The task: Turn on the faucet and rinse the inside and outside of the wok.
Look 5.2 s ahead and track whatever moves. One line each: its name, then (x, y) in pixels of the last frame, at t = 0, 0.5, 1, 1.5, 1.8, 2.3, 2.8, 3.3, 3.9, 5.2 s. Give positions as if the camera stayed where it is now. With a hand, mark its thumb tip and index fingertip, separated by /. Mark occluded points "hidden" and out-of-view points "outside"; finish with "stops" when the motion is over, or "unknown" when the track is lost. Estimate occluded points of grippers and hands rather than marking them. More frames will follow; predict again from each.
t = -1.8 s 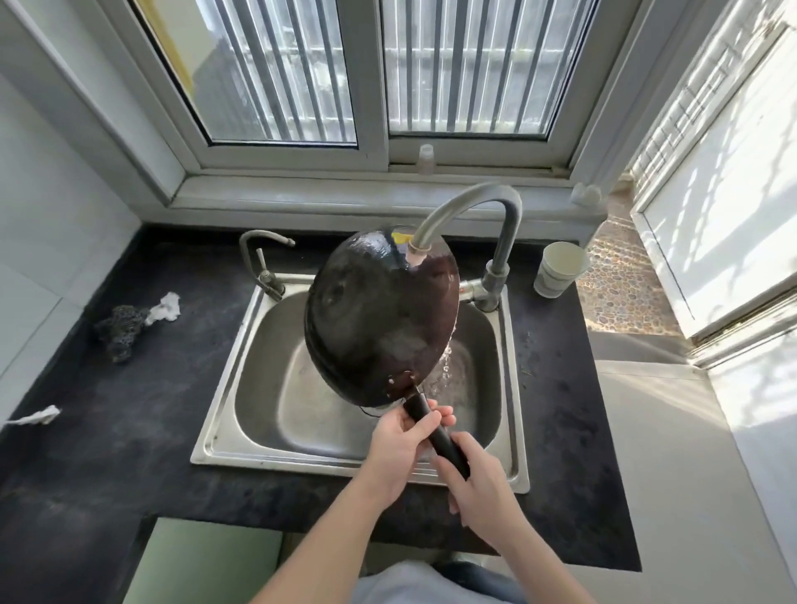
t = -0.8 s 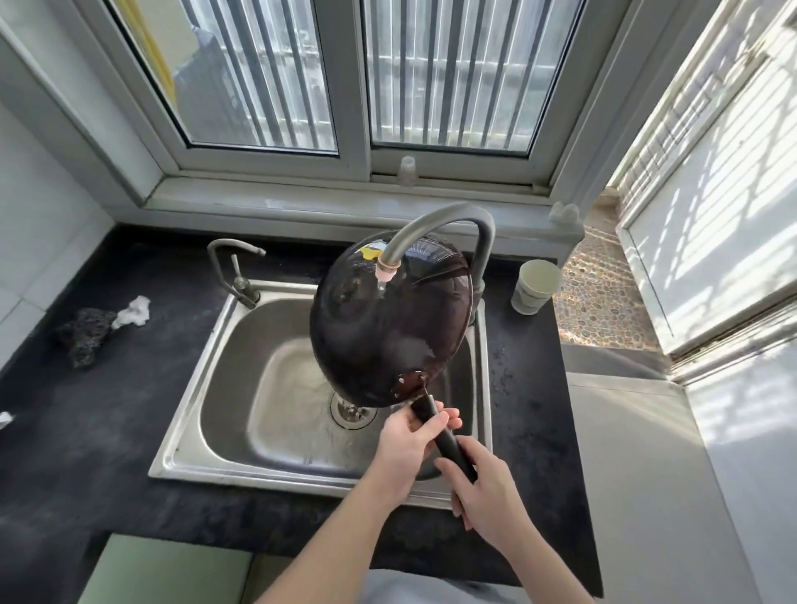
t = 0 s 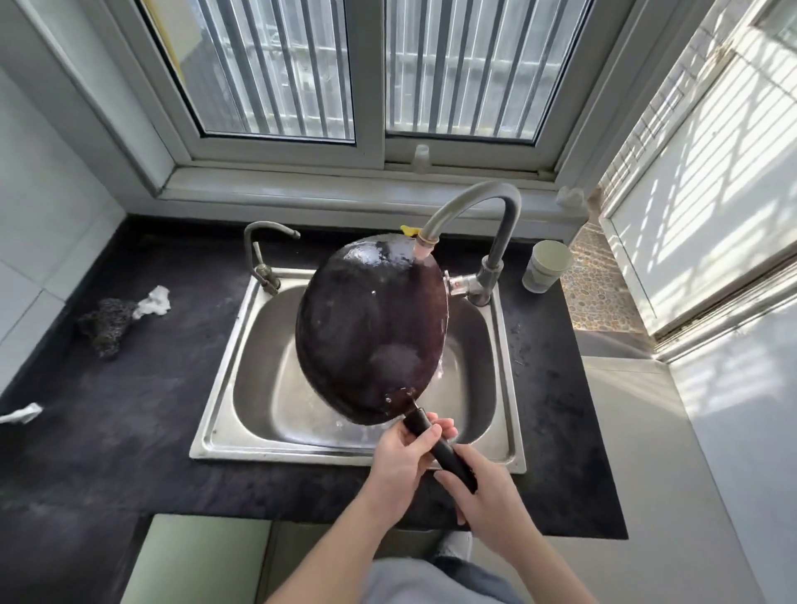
dark wok with black handle: (372, 329) (363, 374) (410, 374) (397, 374) (375, 367) (355, 347) (333, 351) (356, 344) (365, 351) (358, 352)
left hand: (436, 432)/(436, 423) (416, 482)/(418, 475) (454, 486)/(449, 475) (461, 472)/(453, 465) (442, 469)/(438, 461) (416, 460)/(423, 450) (404, 453)/(407, 452) (409, 457)/(416, 450) (400, 471)/(406, 476) (391, 474)/(397, 481)
right hand: (439, 473)/(439, 471) (404, 539)/(407, 523) (427, 537)/(432, 525) (434, 506)/(448, 499) (413, 516)/(428, 510) (382, 528)/(393, 523) (382, 492)/(390, 498) (386, 489)/(391, 497) (378, 496)/(379, 512) (410, 465)/(418, 488)

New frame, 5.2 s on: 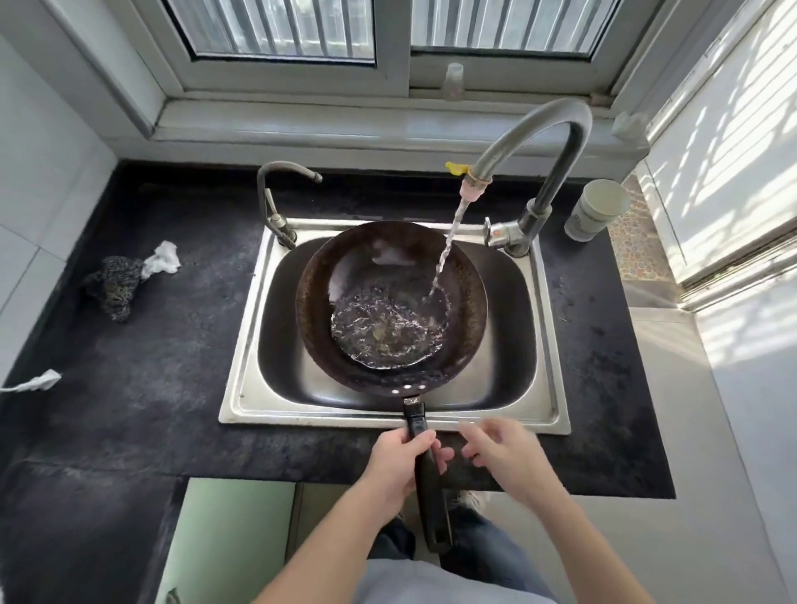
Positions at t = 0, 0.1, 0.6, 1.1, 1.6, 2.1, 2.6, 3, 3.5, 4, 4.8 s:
dark wok with black handle: (391, 310) (391, 310) (395, 309) (393, 310) (389, 311) (389, 313) (380, 326) (372, 309) (378, 310) (400, 333) (398, 332)
left hand: (433, 437)/(439, 444) (433, 438)/(438, 442) (434, 437)/(439, 443) (434, 436)/(439, 444) (436, 437)/(440, 441) (438, 439)/(445, 439) (445, 449)/(453, 446) (441, 441)/(451, 433) (441, 438)/(448, 429) (472, 440)/(479, 443) (437, 461)/(440, 465)
right hand: (457, 430)/(463, 452) (482, 383)/(494, 384) (490, 288)/(483, 227) (501, 283)/(494, 225) (449, 450)/(462, 434) (413, 497)/(413, 496) (420, 473)/(417, 495) (429, 479)/(429, 505) (417, 469)/(416, 483) (454, 482)/(453, 497) (413, 499)/(406, 515)

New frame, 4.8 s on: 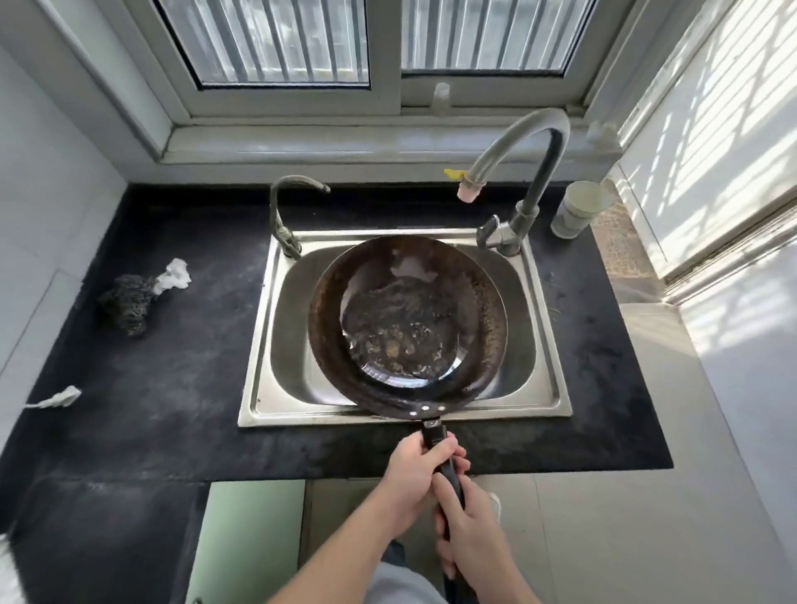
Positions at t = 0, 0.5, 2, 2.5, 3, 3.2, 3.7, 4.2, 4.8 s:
dark wok with black handle: (407, 328) (403, 308) (422, 320) (418, 323) (422, 323) (411, 327) (376, 335) (394, 338) (410, 333)
left hand: (452, 444)/(455, 448) (455, 423)/(458, 431) (489, 433)/(493, 431) (481, 432)/(487, 438) (487, 427)/(494, 439) (476, 431)/(481, 443) (432, 438)/(439, 448) (454, 456)/(454, 454) (481, 456)/(480, 449)
right hand: (432, 481)/(427, 497) (437, 458)/(436, 481) (470, 467)/(470, 453) (463, 465)/(462, 465) (467, 464)/(463, 473) (456, 469)/(452, 480) (419, 469)/(420, 502) (440, 488)/(439, 510) (466, 493)/(466, 509)

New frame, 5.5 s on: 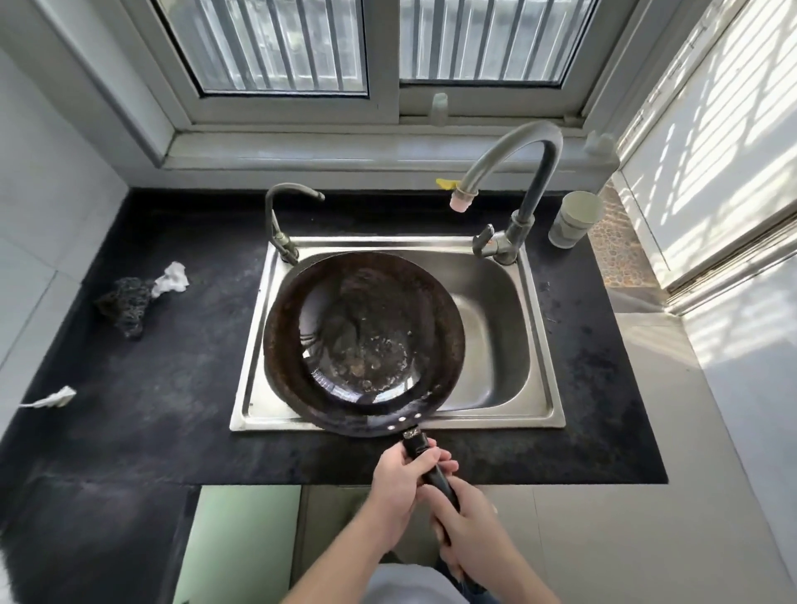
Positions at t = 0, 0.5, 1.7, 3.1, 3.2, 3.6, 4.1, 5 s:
dark wok with black handle: (364, 344) (393, 327) (348, 307) (369, 318) (371, 318) (365, 321) (372, 317) (379, 316)
left hand: (435, 453)/(434, 448) (457, 440)/(457, 436) (418, 422)/(416, 419) (430, 450)/(417, 446) (431, 450)/(417, 448) (431, 449)/(417, 450) (432, 447)/(417, 449) (433, 443)/(419, 453)
right hand: (423, 490)/(424, 510) (440, 474)/(439, 492) (402, 459)/(410, 452) (410, 486)/(414, 501) (410, 487)/(414, 502) (408, 487)/(412, 499) (410, 482)/(411, 496) (410, 478)/(411, 495)

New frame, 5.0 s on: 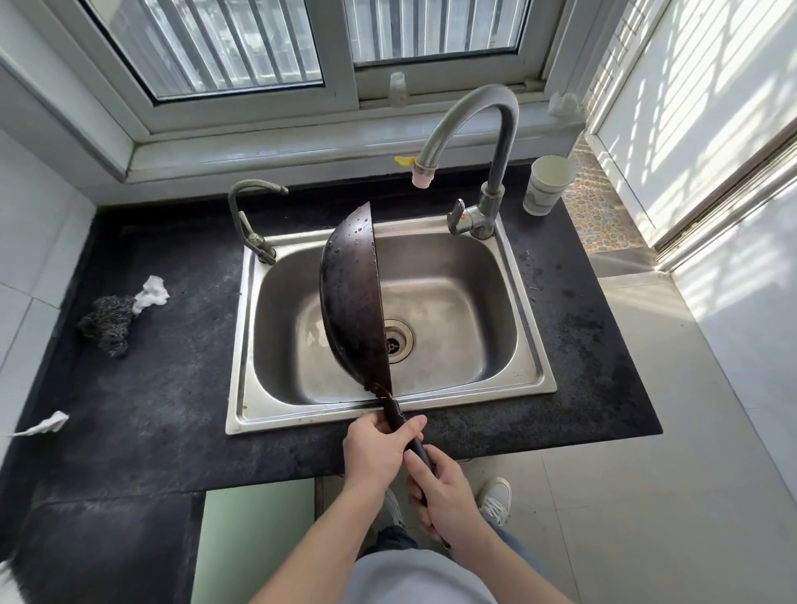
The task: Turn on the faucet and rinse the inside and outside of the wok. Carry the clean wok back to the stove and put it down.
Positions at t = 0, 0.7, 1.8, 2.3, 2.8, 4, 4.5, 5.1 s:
dark wok with black handle: (356, 303) (350, 303) (366, 315) (368, 319) (369, 299) outside outside hidden
left hand: (424, 420)/(412, 432) (415, 420)/(404, 429) (421, 424)/(425, 429) (407, 417)/(418, 422) (424, 405)/(433, 409) outside outside outside
right hand: (404, 457)/(407, 473) (399, 454)/(399, 470) (410, 461)/(412, 471) (381, 455)/(383, 471) (394, 452)/(406, 475) outside outside outside

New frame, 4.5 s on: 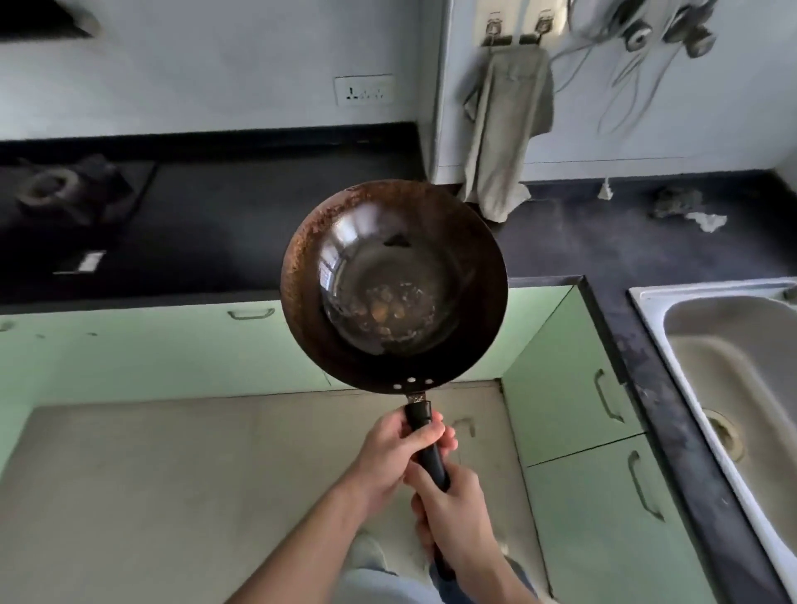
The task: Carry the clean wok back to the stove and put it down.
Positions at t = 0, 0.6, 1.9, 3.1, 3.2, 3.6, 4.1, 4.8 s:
dark wok with black handle: (394, 286) (156, 336) outside outside outside outside outside outside
left hand: (444, 430)/(442, 425) (289, 427)/(288, 422) outside outside outside outside outside outside
right hand: (405, 473)/(414, 500) (282, 495)/(304, 502) outside outside outside outside outside outside

